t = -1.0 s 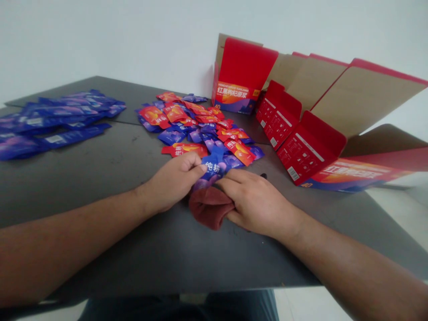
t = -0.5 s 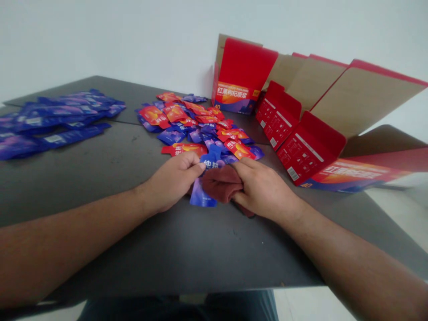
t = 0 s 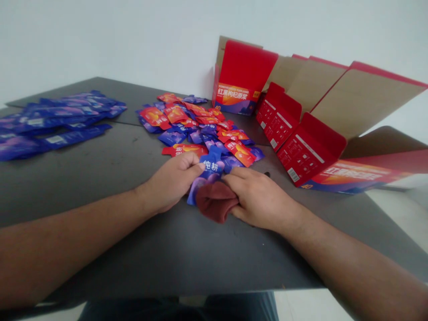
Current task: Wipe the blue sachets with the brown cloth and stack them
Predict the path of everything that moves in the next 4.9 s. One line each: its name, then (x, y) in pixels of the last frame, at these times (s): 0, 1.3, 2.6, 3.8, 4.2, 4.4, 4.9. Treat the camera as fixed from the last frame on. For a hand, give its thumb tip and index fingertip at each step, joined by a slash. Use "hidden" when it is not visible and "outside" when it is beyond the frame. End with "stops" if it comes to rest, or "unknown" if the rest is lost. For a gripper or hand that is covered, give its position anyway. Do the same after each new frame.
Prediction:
blue sachet: (206, 177) (204, 183) (207, 176) (208, 176) (199, 181) (194, 183) (205, 190)
brown cloth: (217, 202) (225, 180) (214, 208) (216, 200) (254, 156) (253, 168) (248, 176)
right hand: (229, 198)/(226, 190) (234, 187)/(232, 179) (229, 200)/(225, 192) (228, 199)/(225, 190) (246, 152)/(244, 148) (246, 161)/(240, 157) (239, 178)/(231, 169)

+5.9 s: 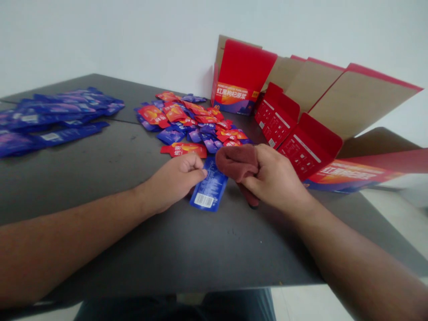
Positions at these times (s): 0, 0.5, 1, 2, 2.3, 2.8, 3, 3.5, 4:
blue sachet: (211, 185) (209, 186) (206, 185) (207, 172) (207, 173) (205, 182) (209, 167) (210, 182) (208, 185)
brown cloth: (238, 164) (228, 175) (225, 178) (215, 208) (213, 205) (225, 178) (220, 187) (232, 166) (229, 173)
right hand: (242, 172)/(243, 163) (238, 183)/(237, 177) (235, 186)/(234, 179) (229, 200)/(225, 193) (229, 197)/(226, 190) (234, 185)/(233, 178) (234, 186)/(233, 179) (239, 176)/(235, 166) (237, 179)/(233, 170)

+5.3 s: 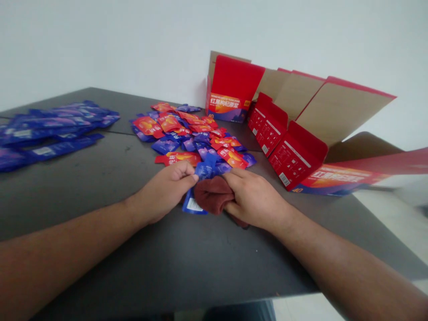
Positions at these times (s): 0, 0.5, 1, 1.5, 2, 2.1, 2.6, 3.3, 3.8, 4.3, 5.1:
blue sachet: (204, 175) (203, 179) (201, 181) (201, 177) (202, 180) (202, 180) (203, 176) (202, 173) (197, 193) (196, 195) (200, 191)
brown cloth: (214, 194) (209, 207) (206, 218) (211, 202) (204, 212) (204, 215) (210, 201) (215, 191) (217, 188) (216, 190) (224, 177)
right hand: (224, 202)/(223, 194) (222, 207)/(219, 199) (220, 211)/(215, 201) (222, 207)/(219, 198) (219, 209)/(217, 200) (219, 209)/(216, 200) (220, 206)/(219, 198) (225, 197)/(223, 189) (227, 194)/(225, 187) (227, 192)/(225, 184) (230, 187)/(224, 176)

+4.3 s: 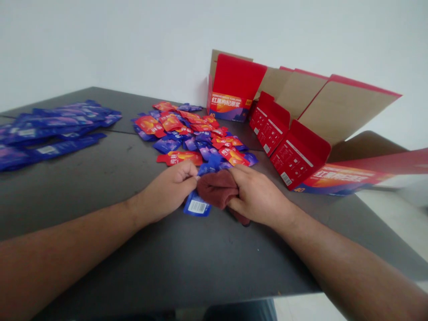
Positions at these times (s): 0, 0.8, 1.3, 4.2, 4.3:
brown cloth: (218, 189) (225, 176) (223, 180) hidden hidden
right hand: (229, 191)/(227, 183) (232, 186)/(225, 175) (231, 188)/(223, 174) unknown

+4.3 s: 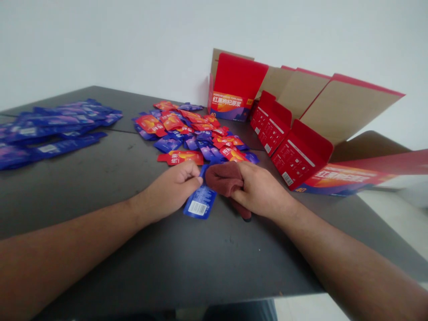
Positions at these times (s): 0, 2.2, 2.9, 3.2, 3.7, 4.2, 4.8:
blue sachet: (202, 191) (203, 191) (205, 180) stops
brown cloth: hidden (227, 176) (209, 209) (211, 203) (207, 215) (212, 201) (207, 215)

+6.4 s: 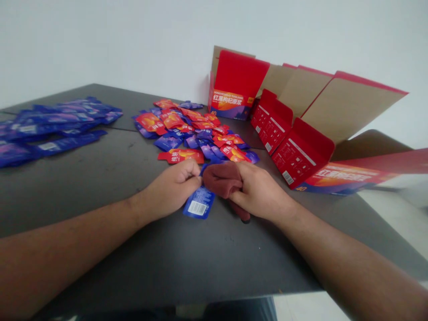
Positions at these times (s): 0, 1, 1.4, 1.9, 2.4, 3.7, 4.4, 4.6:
blue sachet: (201, 192) (206, 175) (206, 176) (204, 178) (204, 176) stops
brown cloth: (223, 179) (213, 200) (212, 200) (209, 212) (214, 201) (206, 211) (209, 204) (212, 198)
right hand: (231, 189)/(225, 179) (223, 204)/(223, 197) (223, 205)/(221, 196) (223, 207)/(219, 197) (224, 203)/(222, 195) (219, 208)/(217, 199) (220, 205)/(219, 196) (224, 201)/(223, 193)

